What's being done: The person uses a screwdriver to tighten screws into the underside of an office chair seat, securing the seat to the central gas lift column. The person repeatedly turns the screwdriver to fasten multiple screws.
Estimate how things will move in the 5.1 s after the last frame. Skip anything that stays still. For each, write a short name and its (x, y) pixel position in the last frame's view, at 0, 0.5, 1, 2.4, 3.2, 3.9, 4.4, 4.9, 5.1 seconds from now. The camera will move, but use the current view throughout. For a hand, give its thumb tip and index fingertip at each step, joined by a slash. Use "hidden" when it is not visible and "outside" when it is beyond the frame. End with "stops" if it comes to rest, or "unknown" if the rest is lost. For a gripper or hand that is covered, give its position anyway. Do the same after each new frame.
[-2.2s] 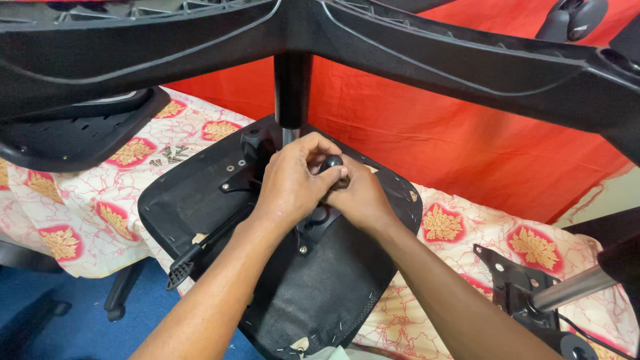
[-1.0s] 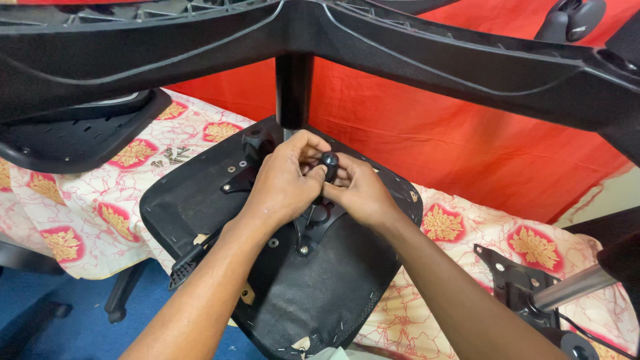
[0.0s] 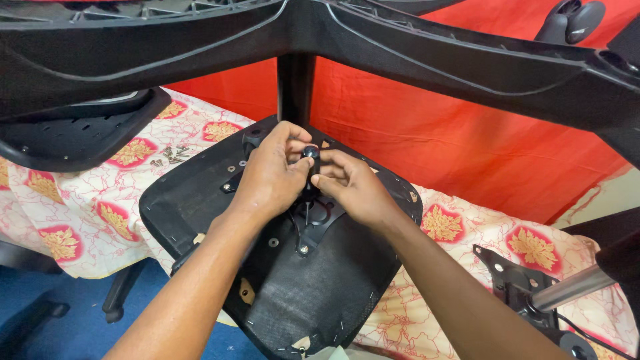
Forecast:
left hand: (312, 158)/(311, 141) (309, 155)/(306, 134) (324, 160)/(321, 144) (331, 163)/(323, 151) (332, 167)/(324, 151) (335, 176)/(328, 153) (336, 180)/(329, 151) (329, 171)/(323, 151) (323, 169)/(327, 150)
right hand: (317, 182)/(311, 164) (312, 182)/(310, 160) (307, 185)/(315, 167) (314, 185)/(321, 173) (312, 189)/(313, 177) (316, 190)/(320, 181) (319, 193)/(316, 178) (319, 189)/(321, 178) (320, 192)/(320, 173)

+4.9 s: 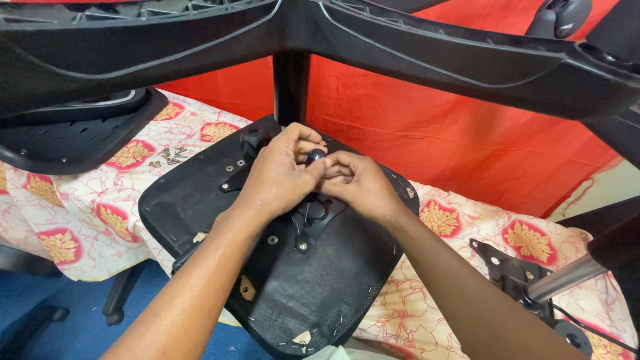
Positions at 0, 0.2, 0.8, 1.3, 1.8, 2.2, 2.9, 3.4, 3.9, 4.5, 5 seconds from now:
black-handled screwdriver: (315, 165) (321, 170) (324, 181) (312, 186) (314, 186) (312, 190) (313, 191) (319, 190) (312, 194) (309, 198) (308, 198)
left hand: (326, 165)/(320, 145) (320, 164)/(323, 144) (315, 213)/(315, 199) (309, 220)/(315, 207) (317, 216)/(313, 209) (325, 211)/(326, 203) (325, 208)/(323, 203) (327, 208)/(322, 198) (325, 209)/(327, 191) (328, 208)/(324, 195) (329, 203)/(327, 189)
right hand: (316, 184)/(318, 173) (318, 186)/(318, 168) (323, 177)/(322, 146) (309, 191)/(306, 161) (295, 178)/(316, 153) (303, 169)/(300, 152) (303, 174)/(310, 158) (307, 171)/(319, 153) (304, 181)/(313, 154) (303, 192)/(306, 168) (307, 188)/(301, 171)

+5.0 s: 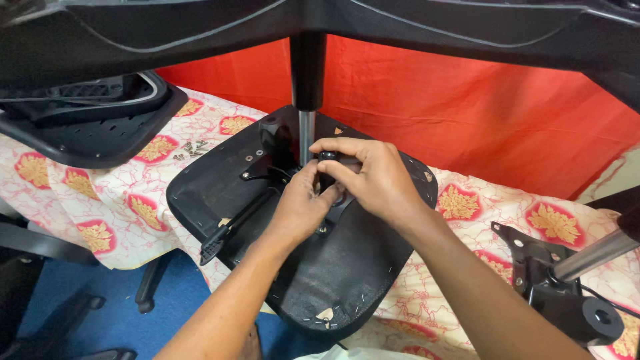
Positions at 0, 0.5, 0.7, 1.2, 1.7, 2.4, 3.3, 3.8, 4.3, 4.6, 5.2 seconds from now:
black-handled screwdriver: (326, 178) (336, 177) (325, 172) (309, 174) (321, 174) (320, 177) (331, 176) (336, 182) (330, 180) stops
left hand: (346, 182)/(344, 169) (340, 187)/(348, 169) (338, 183)/(336, 176) (328, 181)/(323, 176) (341, 180)/(341, 169) (337, 184)/(332, 165) (344, 189)/(341, 166) (348, 194)/(349, 185) (339, 196)/(333, 188) (349, 201)/(346, 176) (342, 192)/(332, 175)
right hand: (325, 166)/(318, 151) (327, 163)/(314, 148) (313, 160)/(318, 137) (305, 162)/(305, 144) (319, 165)/(314, 143) (314, 163)/(322, 135) (333, 166)/(331, 142) (333, 172)/(325, 142) (325, 173)/(322, 152) (326, 164)/(320, 147) (325, 163)/(326, 138)

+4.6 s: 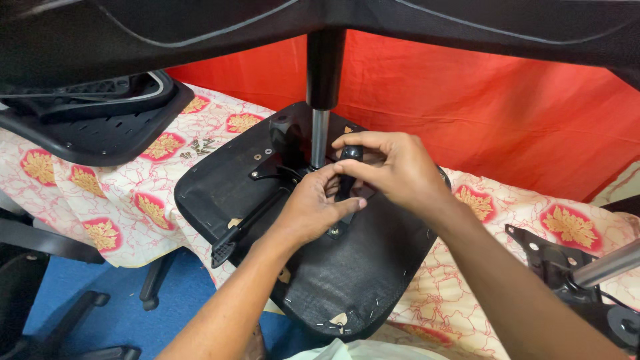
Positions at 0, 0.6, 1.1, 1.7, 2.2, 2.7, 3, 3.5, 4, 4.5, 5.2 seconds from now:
black-handled screwdriver: (346, 181) (345, 179) (359, 188) (345, 186) (350, 185) (366, 184) (357, 185) (355, 181) (362, 188) (356, 184) (351, 184)
left hand: (365, 203)/(363, 178) (357, 194)/(348, 176) (359, 209)/(371, 194) (361, 203)/(365, 190) (358, 208)/(369, 193) (364, 213)/(372, 206) (367, 211)/(366, 189) (359, 207)/(364, 197) (362, 210)/(371, 200) (358, 204)/(365, 197) (363, 203)/(356, 187)
right hand: (344, 165)/(338, 149) (343, 165)/(344, 140) (358, 197)/(333, 176) (347, 180)/(332, 164) (352, 190)/(336, 169) (351, 190)/(335, 157) (348, 169)/(336, 152) (351, 171)/(354, 157) (352, 174)/(339, 168) (355, 179)/(337, 162) (355, 179)/(354, 156)

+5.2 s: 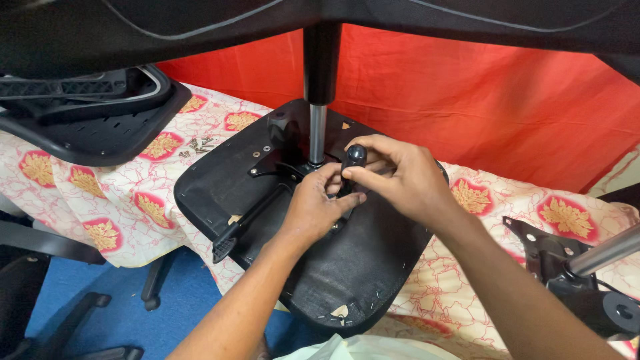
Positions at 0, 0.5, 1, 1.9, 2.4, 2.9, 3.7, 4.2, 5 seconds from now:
left hand: (361, 198)/(354, 183) (359, 202)/(368, 184) (354, 204)/(366, 191) (358, 198)/(366, 186) (353, 192)/(344, 184) (350, 196)/(339, 188) (355, 199)/(364, 184) (356, 193)/(363, 183) (349, 191)/(355, 176)
right hand: (352, 174)/(351, 152) (351, 176)/(337, 152) (359, 178)/(342, 157) (349, 183)/(350, 159) (335, 173)/(342, 144) (343, 173)/(339, 146) (355, 177)/(337, 151) (354, 167)/(336, 141) (354, 168)/(336, 139)

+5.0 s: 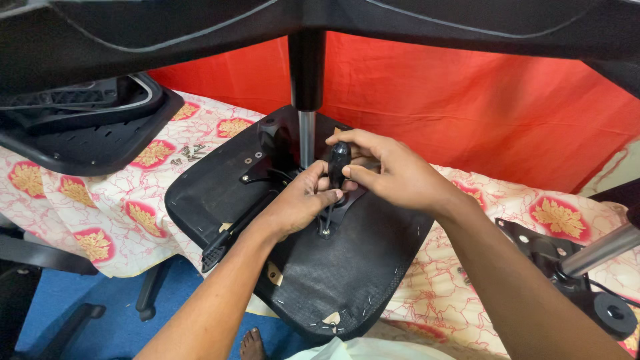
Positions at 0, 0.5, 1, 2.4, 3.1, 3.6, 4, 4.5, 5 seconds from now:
black-handled screwdriver: (337, 175) (345, 175) (352, 174) (352, 186) (365, 179) (352, 200) (348, 207) (361, 200) (357, 193)
left hand: (341, 194)/(347, 179) (347, 196)/(357, 186) (349, 198)/(357, 189) (355, 209)/(345, 187) (326, 182)/(342, 186) (323, 197)/(326, 197) (329, 199)/(330, 200) (340, 194)/(343, 191) (332, 190)/(335, 183)
right hand: (344, 171)/(326, 143) (343, 170)/(332, 143) (347, 179)/(335, 142) (354, 179)/(364, 164) (376, 184)/(391, 173) (368, 208)/(372, 200) (354, 227)/(362, 209) (376, 208)/(383, 215) (370, 205)/(377, 195)

